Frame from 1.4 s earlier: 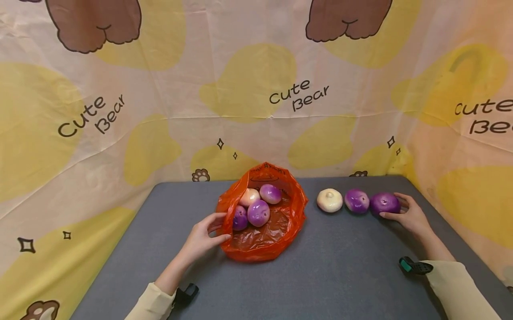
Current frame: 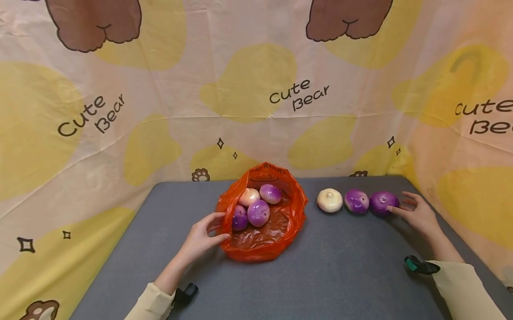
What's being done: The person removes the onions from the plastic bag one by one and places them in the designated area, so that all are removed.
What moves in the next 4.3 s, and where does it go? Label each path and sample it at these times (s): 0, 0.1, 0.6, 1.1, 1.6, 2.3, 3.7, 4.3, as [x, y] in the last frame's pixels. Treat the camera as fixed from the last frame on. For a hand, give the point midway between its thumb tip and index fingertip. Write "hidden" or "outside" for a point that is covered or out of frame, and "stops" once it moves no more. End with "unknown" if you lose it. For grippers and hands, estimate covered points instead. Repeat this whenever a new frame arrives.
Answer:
right hand: [394, 199] [396, 198] [389, 184] [353, 179] [319, 180] [284, 186] [260, 209] [257, 212]

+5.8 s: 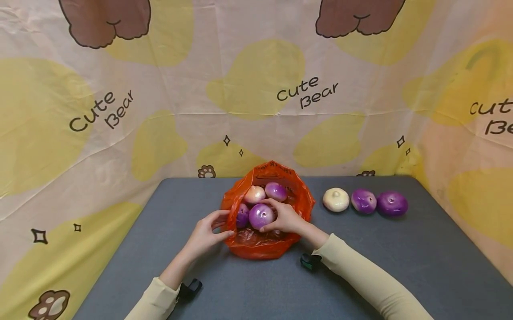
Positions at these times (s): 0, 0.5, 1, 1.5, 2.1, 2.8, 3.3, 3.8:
light purple onion: [261, 217] [266, 217] [273, 215] [288, 209] [309, 205] [329, 209] [338, 217] [342, 223]
right hand: [257, 216] [261, 217] [269, 215] [284, 209] [305, 205] [325, 208] [335, 215] [338, 221]

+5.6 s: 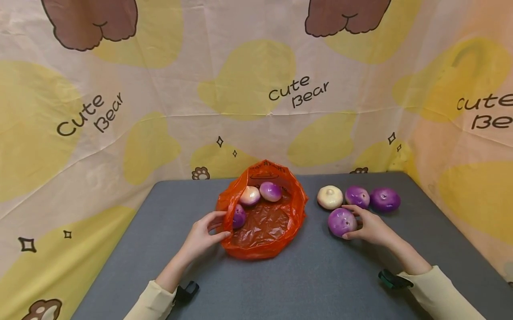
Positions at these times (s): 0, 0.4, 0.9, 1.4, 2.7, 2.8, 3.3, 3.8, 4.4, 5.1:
right hand: [340, 221] [338, 219] [338, 220] [342, 219] [348, 212] [347, 213] [339, 217] [338, 217] [343, 213] [329, 202]

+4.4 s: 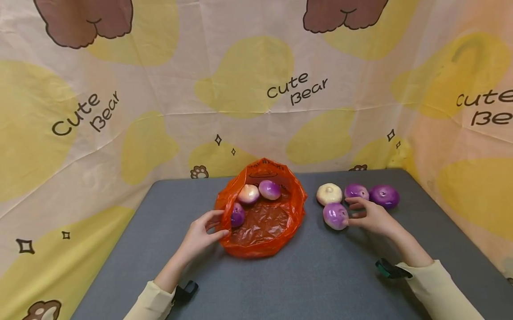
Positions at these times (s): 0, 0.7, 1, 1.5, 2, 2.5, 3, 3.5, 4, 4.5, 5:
right hand: [342, 211] [328, 200] [316, 198] [295, 197] [294, 183] [268, 185] [247, 191] [240, 204] [235, 212] stops

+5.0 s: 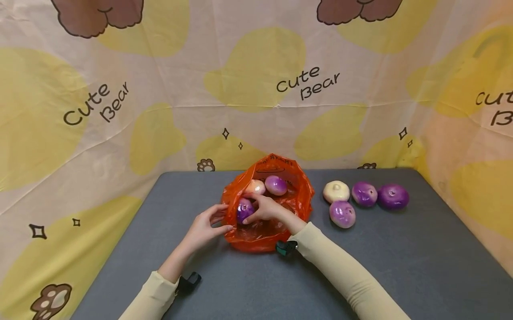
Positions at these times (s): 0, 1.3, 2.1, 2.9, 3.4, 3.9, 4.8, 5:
dark purple onion: [244, 211] [245, 214] [258, 202] [282, 199] [305, 198] [335, 197] [372, 202] [375, 206]
right hand: [240, 208] [240, 213] [253, 203] [278, 199] [301, 197] [331, 197] [368, 202] [370, 205]

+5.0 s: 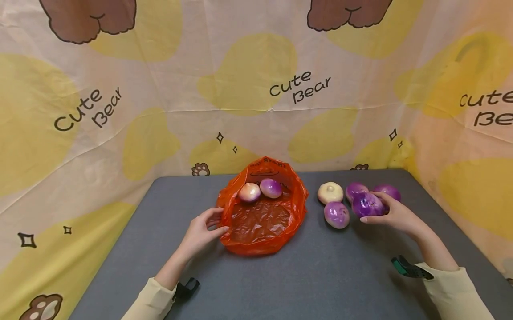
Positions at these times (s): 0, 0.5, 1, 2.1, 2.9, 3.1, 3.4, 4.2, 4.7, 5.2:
dark purple onion: [368, 206] [367, 216] stops
right hand: [363, 206] [363, 215] [360, 219] [365, 217] [371, 208] [364, 202] [344, 198] [296, 188] [272, 182] [254, 180]

